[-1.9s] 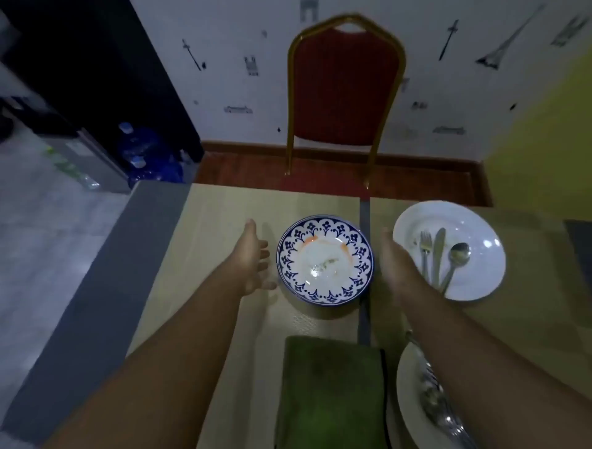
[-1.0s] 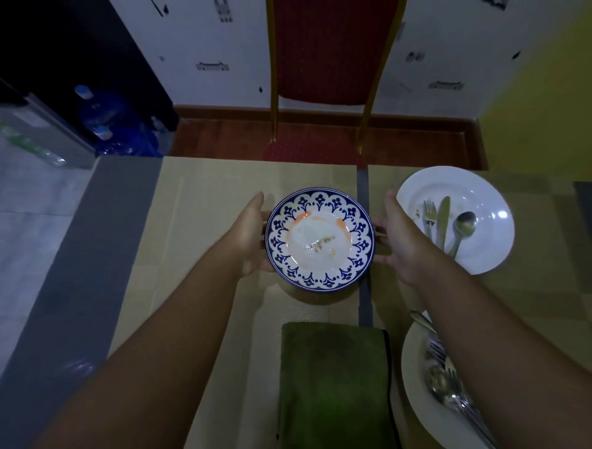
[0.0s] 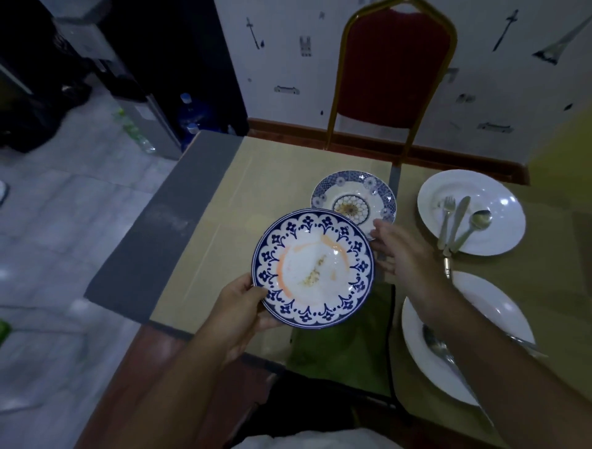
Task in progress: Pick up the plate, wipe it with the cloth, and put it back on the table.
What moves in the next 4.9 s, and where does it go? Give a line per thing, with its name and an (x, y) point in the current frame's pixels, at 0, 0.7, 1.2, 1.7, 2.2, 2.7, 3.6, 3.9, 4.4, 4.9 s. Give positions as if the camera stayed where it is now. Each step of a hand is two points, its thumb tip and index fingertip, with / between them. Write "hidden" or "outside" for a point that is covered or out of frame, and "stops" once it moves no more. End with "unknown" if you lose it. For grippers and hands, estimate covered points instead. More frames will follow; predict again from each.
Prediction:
white plate with navy patterned rim: (313, 268) (278, 275) (272, 269) (292, 269) (308, 274) (309, 267) (314, 263) (306, 256) (304, 259) (299, 253)
green cloth: (345, 341) (345, 341) (353, 301) (301, 275) (303, 288) (317, 279) (315, 264) (329, 291) (339, 256) (325, 266)
left hand: (268, 290)/(276, 275) (240, 296)/(247, 282) (237, 294)/(243, 277) (260, 296)/(264, 281) (270, 298)/(279, 275) (275, 288)/(277, 255) (277, 283)/(282, 251) (265, 281)/(278, 248) (264, 284)/(276, 249) (263, 279)/(273, 252)
right hand: (380, 227)/(368, 224) (297, 340)/(323, 289) (350, 306)/(343, 283) (305, 284)/(299, 249) (282, 308)/(280, 274) (300, 300)/(286, 274) (316, 258)/(291, 222) (326, 297)/(281, 285) (328, 259)/(306, 234) (320, 274)/(291, 249)

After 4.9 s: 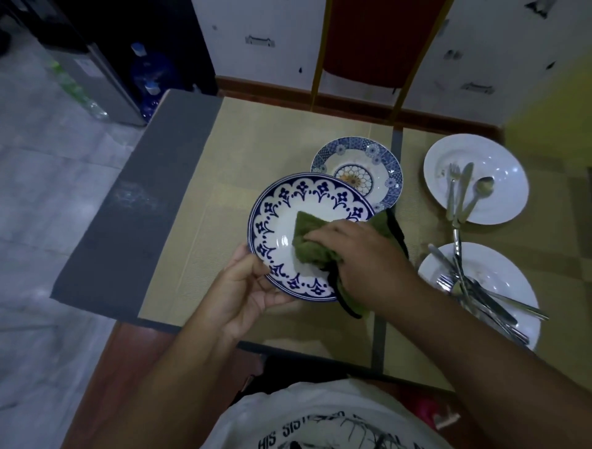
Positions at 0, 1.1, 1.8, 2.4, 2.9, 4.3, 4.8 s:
white plate with navy patterned rim: (313, 237) (308, 223) (298, 219) (325, 256) (295, 239) (216, 248) (213, 250)
green cloth: (338, 248) (333, 257) (359, 233) (310, 248) (335, 257) (294, 272) (292, 276)
left hand: (276, 270)/(282, 237) (264, 244)/(279, 223) (278, 246)/(283, 239) (270, 246)/(295, 242) (238, 230)/(264, 222) (223, 298)/(231, 284) (237, 296)/(233, 267)
right hand: (340, 260)/(307, 234) (323, 282)/(307, 254) (350, 240)/(333, 206) (292, 272)/(275, 234) (337, 280)/(329, 236) (300, 286)/(277, 252) (277, 290)/(270, 256)

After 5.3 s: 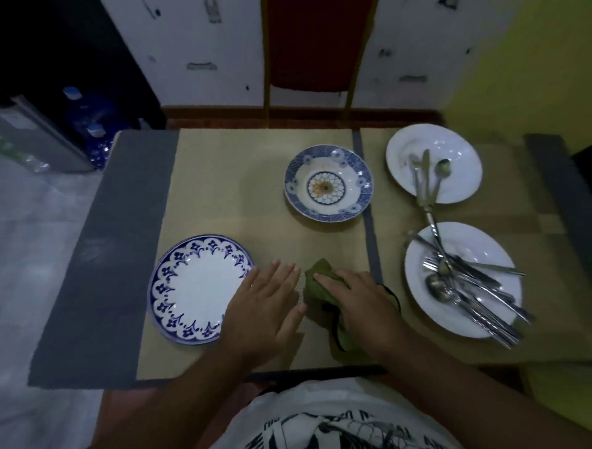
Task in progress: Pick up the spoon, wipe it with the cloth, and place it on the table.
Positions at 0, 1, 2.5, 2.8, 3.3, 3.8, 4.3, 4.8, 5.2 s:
green cloth: (338, 296) (542, 315) (469, 299) (445, 289) (415, 268) (403, 272) (410, 263) (382, 276) (389, 257)
steel spoon: (470, 312) (470, 312) hidden (422, 324) (389, 307) (379, 302) (361, 303) (361, 311) (357, 306)
left hand: (300, 302)/(296, 270) (474, 309)/(466, 304) (448, 302)/(461, 311) (425, 300)/(441, 307) (397, 292)/(408, 292) (385, 290)/(397, 290) (369, 304)/(379, 295) (371, 305)/(379, 295) (357, 308)/(366, 297)
right hand: (349, 308)/(316, 273) (541, 306)/(534, 267) (471, 305)/(453, 273) (452, 296)/(427, 271) (427, 272)/(400, 253) (426, 271)/(390, 255) (429, 260)/(396, 233) (398, 287)/(364, 266) (408, 266)/(374, 238)

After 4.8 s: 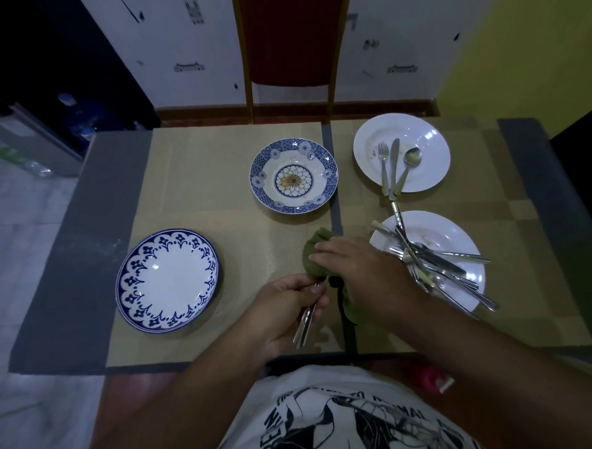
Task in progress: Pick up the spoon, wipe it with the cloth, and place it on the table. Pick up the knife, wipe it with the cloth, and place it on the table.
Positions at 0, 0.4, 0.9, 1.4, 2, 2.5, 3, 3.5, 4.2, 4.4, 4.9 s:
green cloth: (331, 264) (339, 245) (328, 246) (332, 275) (335, 281) (445, 295) (512, 307) (499, 301) (500, 296) (498, 293) (459, 288)
steel spoon: (312, 298) (312, 294) (302, 291) (291, 284) stops
steel table knife: hidden hidden hidden hidden hidden hidden hidden hidden (448, 297) (440, 297) (417, 321)
left hand: (321, 292)/(329, 282) (311, 296)/(321, 285) (302, 288)/(306, 279) (294, 287)/(295, 280) (270, 274)/(286, 285) (385, 281)/(406, 296) (438, 289)/(442, 301) (444, 296)/(449, 300) (456, 287)/(461, 293) (455, 294)/(459, 299) (421, 314)/(420, 321)
right hand: (347, 274)/(313, 254) (359, 254)/(324, 226) (344, 255)/(312, 234) (353, 282)/(317, 259) (351, 283)/(318, 264) (459, 292)/(423, 264) (521, 304)/(494, 268) (509, 301)/(480, 266) (504, 292)/(478, 264) (505, 290)/(476, 262) (470, 285)/(436, 259)

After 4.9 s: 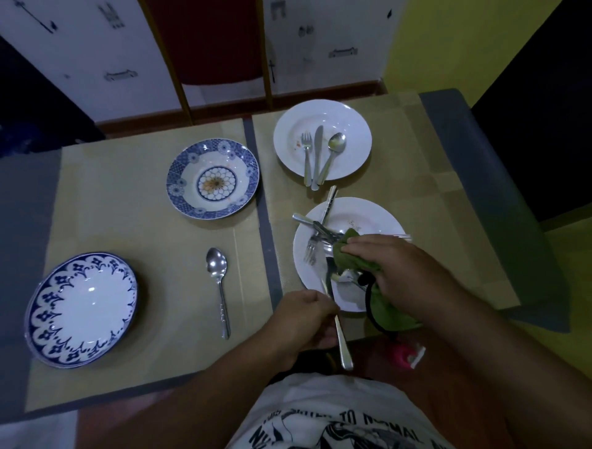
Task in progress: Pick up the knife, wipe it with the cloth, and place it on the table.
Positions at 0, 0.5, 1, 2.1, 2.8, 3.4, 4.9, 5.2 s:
green cloth: (368, 274) (310, 277) (303, 245) (259, 242) (215, 291) (218, 288) (301, 279) (356, 270)
steel table knife: (336, 313) (288, 313) (265, 298) (224, 292) (177, 303) (168, 296) stops
left hand: (337, 305)/(341, 311) (287, 310)/(299, 313) (266, 313)/(273, 307) (220, 307)/(229, 294) (176, 307)/(175, 300) (197, 335)/(180, 302) (271, 294)/(269, 254) (321, 244)/(323, 223)
right hand: (380, 268)/(343, 248) (321, 284)/(293, 262) (323, 247)/(289, 221) (272, 241)/(248, 223) (223, 291)/(198, 283) (227, 286)/(194, 277) (315, 276)/(286, 251) (365, 272)/(344, 251)

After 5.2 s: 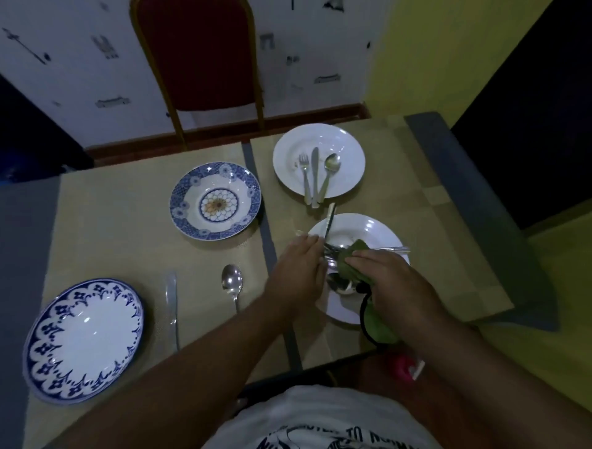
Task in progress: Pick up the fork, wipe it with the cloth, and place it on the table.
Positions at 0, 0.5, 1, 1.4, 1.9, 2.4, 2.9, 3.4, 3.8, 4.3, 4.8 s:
green cloth: (363, 282) (381, 263) (360, 259) (317, 280) (303, 286) (291, 285) (276, 280) (265, 290) (249, 284) (252, 276) (240, 305)
steel fork: (327, 233) (327, 233) (286, 217) (278, 272) (271, 291) (263, 319) (254, 324) (245, 320) (243, 324) (226, 332) (202, 323)
left hand: (325, 260)/(325, 239) (335, 226)/(321, 218) (282, 209)/(280, 210) (277, 270)/(286, 265) (258, 297)/(269, 282) (256, 347)/(273, 310) (248, 353)/(264, 314) (248, 325)/(255, 312) (243, 327)/(249, 318) (228, 340)/(233, 322) (201, 324)/(205, 307)
right hand: (371, 284)/(349, 265) (398, 264)/(368, 239) (373, 256)/(346, 229) (327, 281)/(300, 260) (326, 293)/(288, 270) (305, 284)/(277, 280) (291, 278)/(264, 267) (291, 289)/(250, 272) (270, 287)/(233, 277) (270, 277)/(234, 261) (258, 303)/(218, 292)

